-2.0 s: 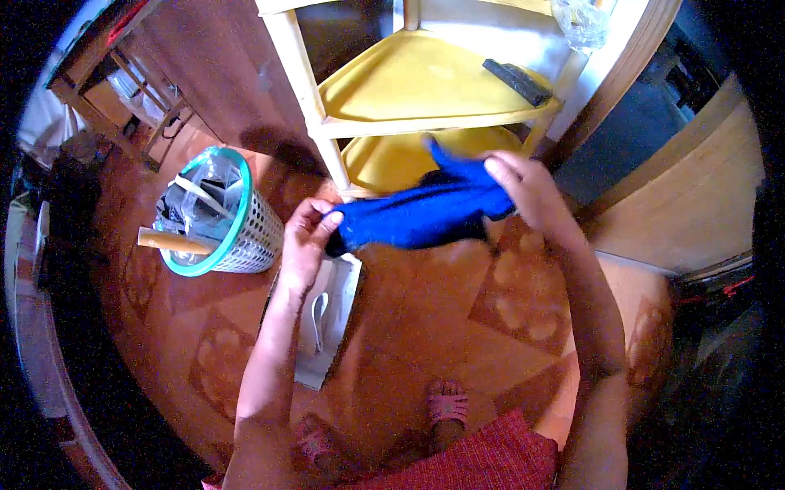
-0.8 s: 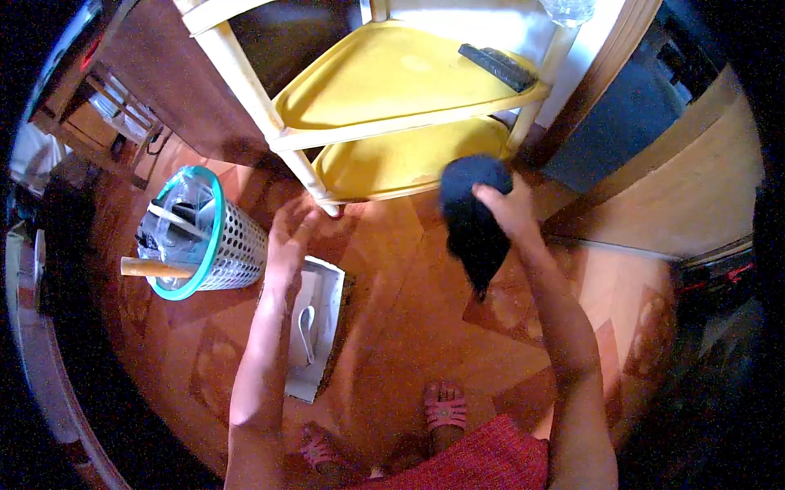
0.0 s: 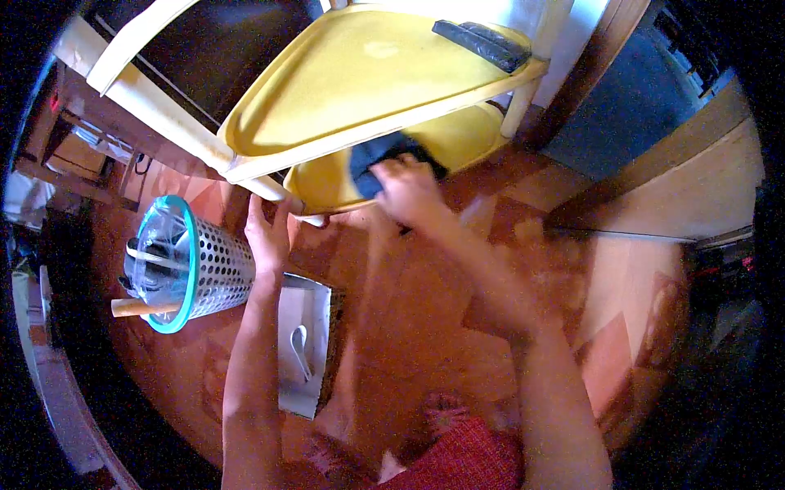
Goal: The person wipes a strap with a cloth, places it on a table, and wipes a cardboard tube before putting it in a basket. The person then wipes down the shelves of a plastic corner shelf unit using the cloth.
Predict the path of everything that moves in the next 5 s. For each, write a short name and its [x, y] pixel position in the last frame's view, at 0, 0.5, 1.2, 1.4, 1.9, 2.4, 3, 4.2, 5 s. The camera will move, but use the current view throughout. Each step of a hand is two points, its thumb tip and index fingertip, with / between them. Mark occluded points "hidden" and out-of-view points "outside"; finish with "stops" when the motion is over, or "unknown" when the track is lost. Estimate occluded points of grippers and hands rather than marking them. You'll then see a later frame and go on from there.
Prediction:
blue and black cloth: [386, 159] [476, 129] [448, 146] [436, 152] [407, 148] [383, 145] [388, 142] [288, 283] [286, 216]
left hand: [285, 201]/[269, 188] [290, 204]/[275, 186] [290, 204]/[277, 192] [290, 208]/[277, 191] [313, 230]/[310, 218] [319, 245]/[305, 223] [328, 248]/[301, 226] [254, 275]/[263, 261] [287, 201]/[281, 194]
right hand: [382, 193]/[380, 169] [434, 119]/[469, 94] [396, 110]/[412, 75] [383, 112]/[394, 77] [363, 130]/[365, 98] [348, 125]/[347, 101] [347, 129]/[359, 105] [308, 266]/[305, 226] [329, 239]/[304, 206]

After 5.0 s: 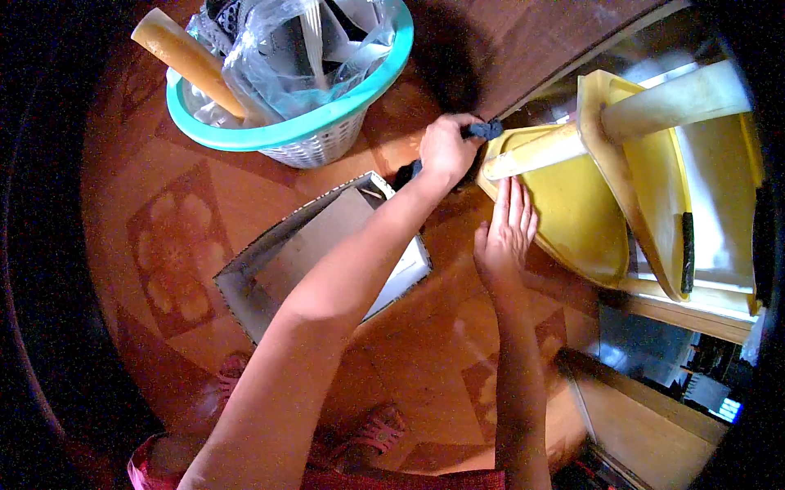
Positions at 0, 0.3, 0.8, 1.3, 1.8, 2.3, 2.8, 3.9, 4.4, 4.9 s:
blue and black cloth: [460, 147] [449, 190] [464, 145] [462, 188] [479, 189] [488, 196] [491, 193] [579, 112] [563, 106] [544, 181]
left hand: [479, 139]/[479, 126] [456, 187]/[466, 172] [476, 148]/[471, 135] [474, 189]/[464, 185] [478, 174]/[469, 168] [492, 202]/[487, 186] [490, 211]/[494, 197] [584, 99]/[601, 86] [568, 95]/[594, 85] [556, 131]/[585, 112]
right hand: [490, 221]/[511, 176] [485, 224]/[509, 178] [485, 226]/[511, 181] [506, 241]/[529, 185] [532, 241]/[552, 186] [539, 233]/[555, 184] [527, 235]/[544, 183] [648, 251]/[621, 206] [646, 248]/[615, 201] [643, 247]/[615, 201]

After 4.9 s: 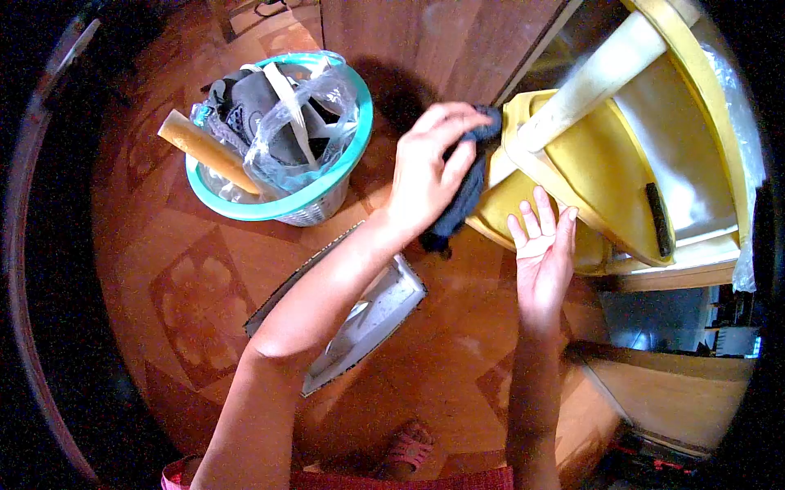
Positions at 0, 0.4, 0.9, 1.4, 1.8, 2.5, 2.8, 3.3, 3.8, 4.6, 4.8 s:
blue and black cloth: [470, 181] [483, 181] [489, 168] [558, 219] [555, 236] [532, 228] [510, 229] [421, 119] [454, 184] [494, 158] [503, 141]
left hand: [468, 144]/[484, 123] [485, 170]/[499, 152] [488, 173]/[499, 145] [510, 171]/[491, 129] [516, 166]/[502, 126] [514, 163]/[501, 124] [467, 155]/[480, 148] [508, 84]/[507, 71] [516, 120]/[525, 113] [505, 127]/[514, 118] [502, 142]/[511, 132]
right hand: [581, 212]/[553, 193] [580, 211]/[554, 192] [566, 204]/[568, 183] [574, 176]/[576, 168] [565, 188]/[570, 165] [540, 180]/[553, 157] [515, 189]/[529, 167] [554, 175]/[570, 140] [529, 166]/[551, 140] stops

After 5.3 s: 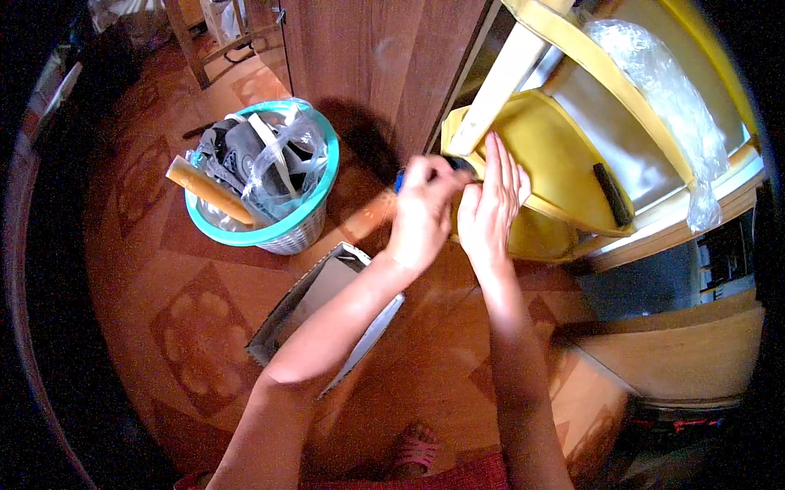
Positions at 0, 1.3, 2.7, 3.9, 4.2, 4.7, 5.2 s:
blue and black cloth: [439, 171] [507, 223] [509, 244] [570, 267] [565, 268] [531, 265] [550, 255]
left hand: [454, 187]/[463, 174] [447, 192]/[443, 166] [449, 190]/[446, 170] [447, 189]/[443, 172] [444, 189]/[440, 174] [481, 177]/[482, 185] [477, 180]/[477, 187]
right hand: [476, 180]/[494, 137] [458, 199]/[460, 172] [519, 226]/[523, 208] [533, 237]/[543, 219] [575, 243]/[583, 237] [590, 249]/[574, 240] [586, 233]/[580, 229]

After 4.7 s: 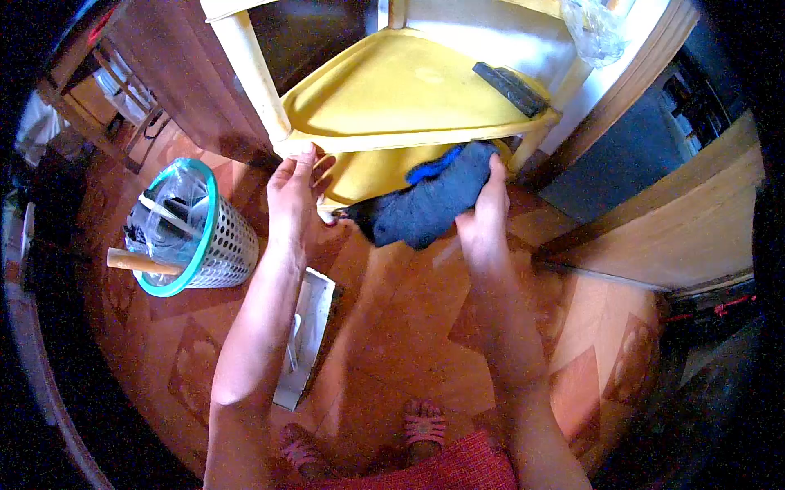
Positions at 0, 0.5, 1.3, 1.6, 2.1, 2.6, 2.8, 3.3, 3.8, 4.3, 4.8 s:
blue and black cloth: [429, 202] [444, 183] [409, 196] [385, 194] [388, 196] [396, 215] [435, 203] [426, 212] [435, 208] [430, 206] [427, 207]
right hand: [494, 156]/[471, 154] [474, 140]/[472, 139] [442, 141]/[442, 142] [409, 147]/[408, 147] [415, 146]/[416, 146] [403, 163]/[417, 156] [447, 152]/[442, 157] [442, 148]/[436, 151] [445, 147]/[439, 151] [446, 140]/[437, 145] [454, 139]/[447, 144]

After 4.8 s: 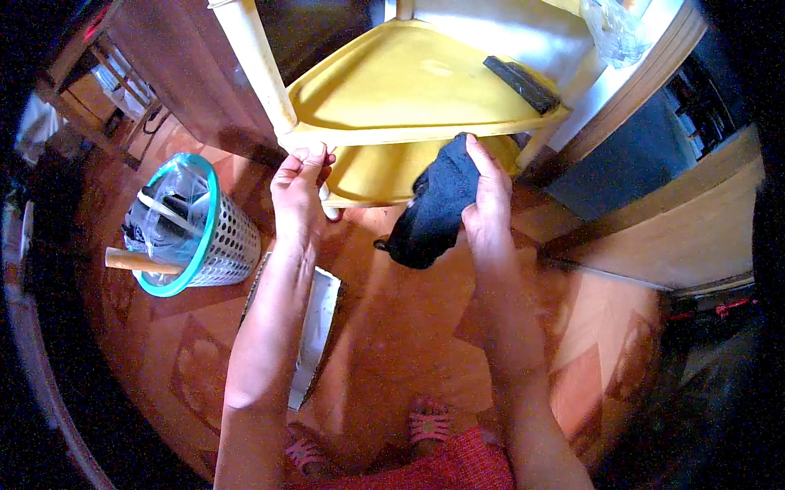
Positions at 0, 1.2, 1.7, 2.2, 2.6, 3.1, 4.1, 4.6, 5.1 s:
blue and black cloth: [438, 205] [422, 195] [412, 202] [421, 196] [418, 198] [416, 194] [335, 200] [335, 199] [487, 192]
left hand: [317, 146]/[322, 147] [317, 145]/[322, 146] [316, 146]/[323, 146] [317, 146]/[323, 148] [319, 146]/[322, 149] [315, 147]/[319, 149] [310, 146]/[314, 144] [295, 150]/[307, 148] [293, 148]/[310, 141]
right hand: [467, 136]/[459, 140] [465, 149]/[466, 147] [437, 148]/[435, 154] [456, 139]/[462, 141] [446, 140]/[460, 146] [446, 139]/[458, 149] [347, 150]/[375, 153] [345, 149]/[372, 155] [539, 134]/[544, 141]

